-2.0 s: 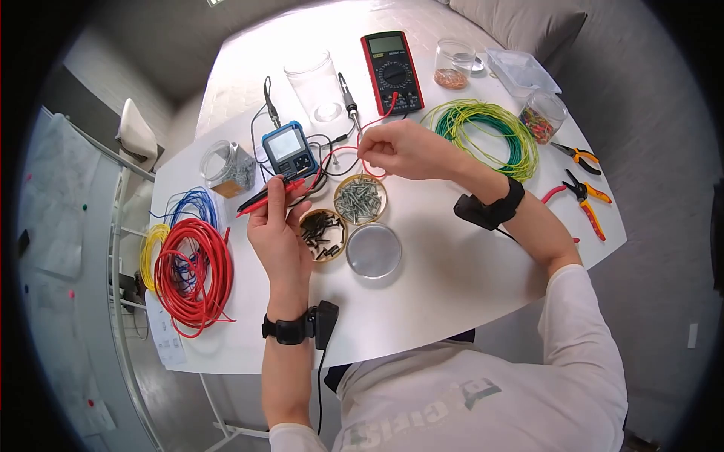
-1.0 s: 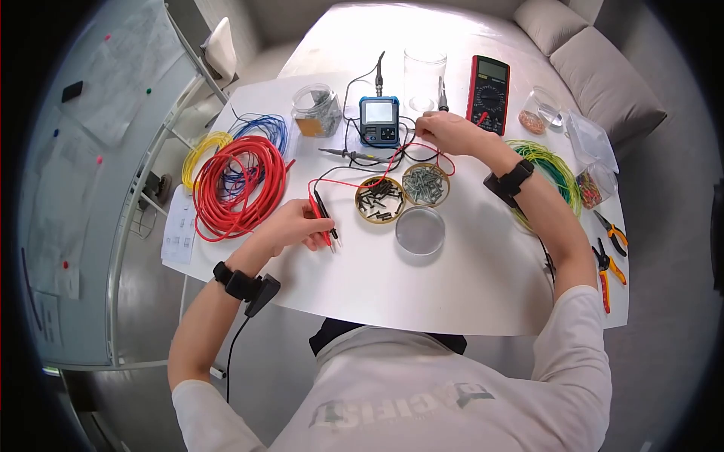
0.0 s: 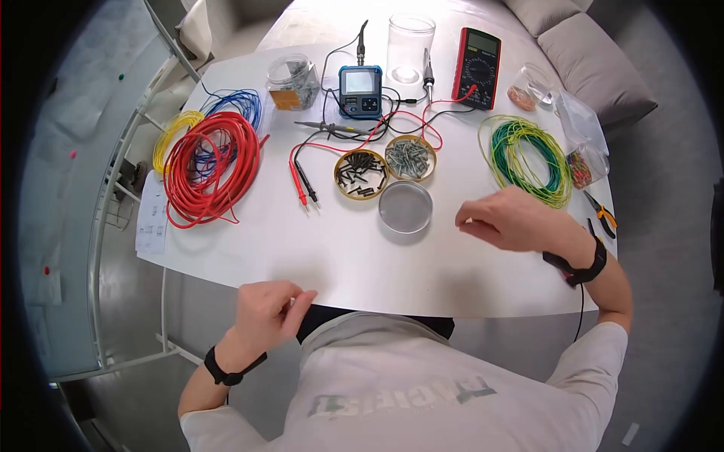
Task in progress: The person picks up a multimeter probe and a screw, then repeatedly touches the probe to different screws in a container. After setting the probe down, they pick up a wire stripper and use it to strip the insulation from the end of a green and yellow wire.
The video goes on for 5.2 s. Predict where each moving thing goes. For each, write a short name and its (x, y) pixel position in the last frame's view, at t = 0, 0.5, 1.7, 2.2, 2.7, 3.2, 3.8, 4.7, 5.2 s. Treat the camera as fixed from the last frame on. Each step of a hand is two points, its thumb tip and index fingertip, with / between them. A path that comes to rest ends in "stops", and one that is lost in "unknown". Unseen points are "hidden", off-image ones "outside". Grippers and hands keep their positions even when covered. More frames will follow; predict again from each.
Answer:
round silver metal lid: (405, 208) (434, 222) (473, 189) (465, 203) (394, 223) (392, 232) stops
yellow-green wire coil: (527, 162) (527, 162) (535, 162) (534, 172) (534, 181) (526, 171) (518, 172) (522, 171) (516, 175)
dark green wire coil: (528, 163) (528, 163) (524, 165) (516, 175) (505, 190) stops
red-handled side cutters: (560, 244) (560, 244) (560, 244) (560, 244) (560, 244) (560, 244) (555, 264) (571, 256) (553, 243)
left hand: (307, 290)/(299, 297) (325, 281)/(314, 289) (361, 278)/(362, 262) (459, 258)/(491, 217) (417, 254)/(431, 226) (485, 205)/(499, 172) (483, 184)/(484, 179) (506, 173)/(509, 171) (505, 181)/(502, 180)
right hand: (472, 232)/(466, 223) (448, 250)/(454, 240) (518, 205)/(528, 166) (522, 214)/(520, 179) (521, 242)/(521, 206) (559, 274)/(571, 220) (571, 286)/(574, 248) (578, 271)/(579, 253) (560, 256)/(558, 235)

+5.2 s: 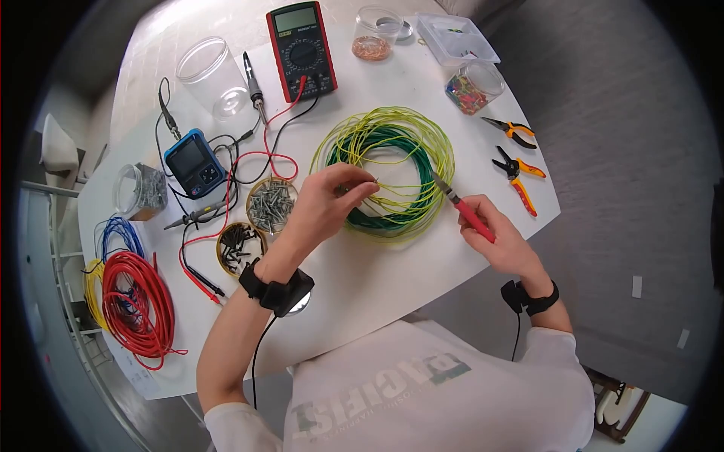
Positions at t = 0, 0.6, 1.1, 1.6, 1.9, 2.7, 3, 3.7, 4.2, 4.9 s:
yellow-green wire coil: (385, 171) (383, 171) (383, 172) (383, 170) (383, 169) (387, 168) (390, 167) (401, 168) stops
red-handled side cutters: (462, 207) (412, 194) (412, 193) (413, 192) (415, 191) (421, 193) (429, 197) (488, 218) (514, 211) (517, 203)
left hand: (373, 188)/(372, 183) (370, 184)/(369, 185) (372, 187)/(371, 186) (371, 187)/(372, 184) (372, 187)/(373, 183) (372, 181)/(376, 173) (380, 185)/(380, 181) (390, 171)/(390, 168) (457, 190)/(457, 183) (454, 179)/(445, 183)
right hand: (468, 235)/(460, 208) (445, 220)/(437, 187) (438, 223)/(437, 190) (435, 223)/(435, 192) (436, 222)/(436, 192) (437, 218)/(442, 199) (434, 216)/(444, 204) (472, 254)/(477, 230) (501, 237)/(513, 210) (496, 226)/(509, 205)

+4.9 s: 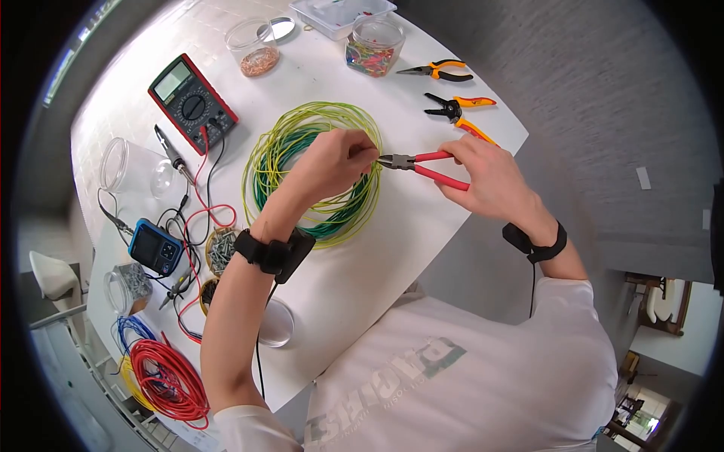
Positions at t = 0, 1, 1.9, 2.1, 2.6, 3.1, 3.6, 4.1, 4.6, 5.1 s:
red-handled side cutters: (420, 166) (416, 162) (418, 160) (420, 162) (410, 146) (318, 126) stops
left hand: (374, 156)/(368, 163) (371, 153)/(365, 159) (373, 153)/(368, 154) (374, 153)/(370, 149) (271, 118)/(279, 123) (241, 147)/(244, 144) (241, 145)/(250, 140) (256, 145)/(266, 143) (264, 144)/(272, 142) (263, 140)/(272, 140)
right hand: (443, 184)/(449, 155) (443, 177)/(447, 150) (442, 176)/(455, 156) (444, 176)/(456, 159) (428, 165)/(441, 144) (341, 136)/(340, 104) (337, 136)/(335, 105) unknown

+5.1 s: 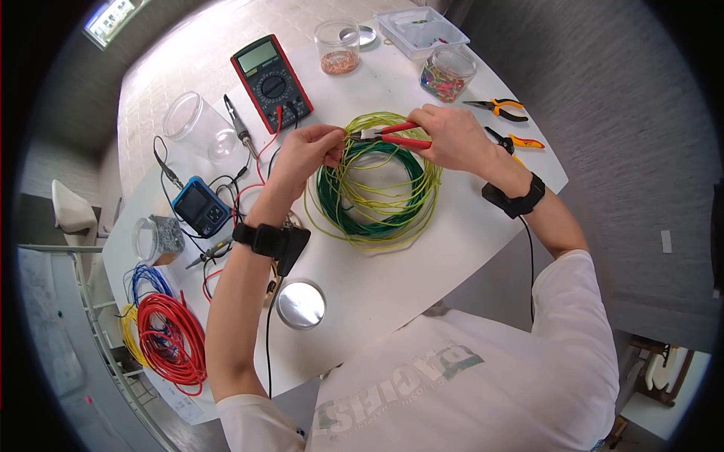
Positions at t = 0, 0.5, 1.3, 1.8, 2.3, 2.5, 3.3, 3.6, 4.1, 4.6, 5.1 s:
red-handled side cutters: (388, 134) (389, 136) (390, 139) (435, 135) (484, 184) (485, 181) (484, 181) (483, 183) stops
left hand: (341, 134)/(347, 137) (357, 137)/(350, 135) (353, 135)/(351, 135) (318, 90)/(326, 97) (321, 8)/(330, 10) (320, 7)/(330, 10) (327, 6)/(330, 7) outside/(328, 1) (338, 206)/(333, 179) (347, 219)/(347, 208) (330, 220)/(336, 208)
right hand: (410, 147)/(415, 124) (410, 151)/(419, 128) (418, 151)/(423, 133) (448, 155)/(462, 137) (487, 206)/(509, 176) (487, 202)/(512, 173) (493, 200)/(511, 171) (492, 203)/(506, 173) (506, 203)/(513, 176) (514, 173)/(524, 127) (523, 178)/(520, 133)

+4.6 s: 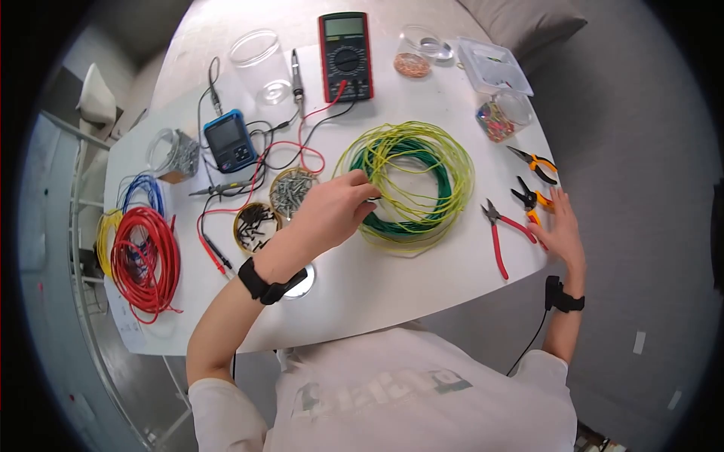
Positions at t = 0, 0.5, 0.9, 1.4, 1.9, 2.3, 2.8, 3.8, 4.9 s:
yellow-green wire coil: (407, 183) (406, 179) (407, 177) (405, 172) (400, 166) (397, 160) stops
orange and red wire stripper: (533, 202) (533, 202) (533, 204) (534, 201) (534, 202) (534, 201) (524, 195) (471, 215) (391, 227)
left hand: (372, 207)/(376, 197) (355, 203)/(366, 193) (352, 194)/(363, 183) (374, 180)/(388, 167) (387, 197)/(405, 184) (399, 217)/(399, 212) (390, 199)/(391, 214) (375, 198)/(381, 193) (411, 260)/(412, 217)
right hand: (530, 226)/(553, 189) (536, 234)/(547, 193) (537, 231)/(545, 195) (537, 225)/(546, 196) (539, 224)/(546, 198) (540, 223)/(548, 200) (524, 226)/(523, 195) (479, 255)/(480, 207) (413, 265)/(423, 202)

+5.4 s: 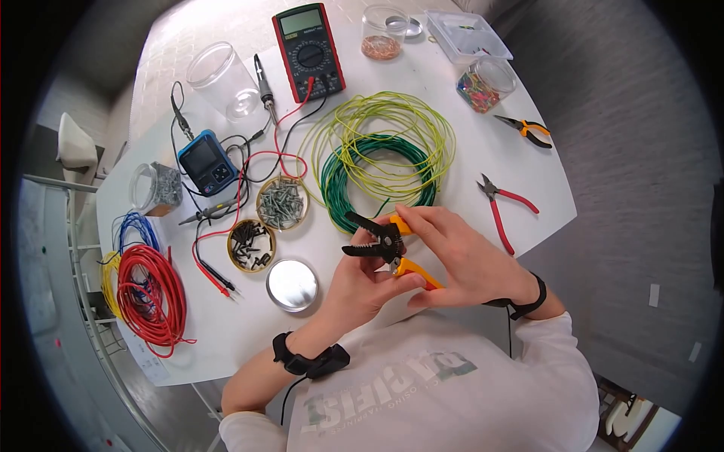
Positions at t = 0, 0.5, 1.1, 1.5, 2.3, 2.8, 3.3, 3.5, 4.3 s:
orange and red wire stripper: (395, 244) (458, 213) (436, 217) (418, 215) stops
left hand: (416, 278)/(393, 218) (376, 226)/(362, 194) (376, 215)/(377, 208) (368, 217)/(373, 210) unknown
right hand: (420, 287)/(405, 208) (478, 233)/(470, 196) (459, 234)/(450, 197) (442, 231)/(436, 191) (436, 231)/(424, 190) (435, 233)/(426, 195) (435, 230)/(429, 198) (436, 231)/(431, 201) (440, 227)/(437, 200)

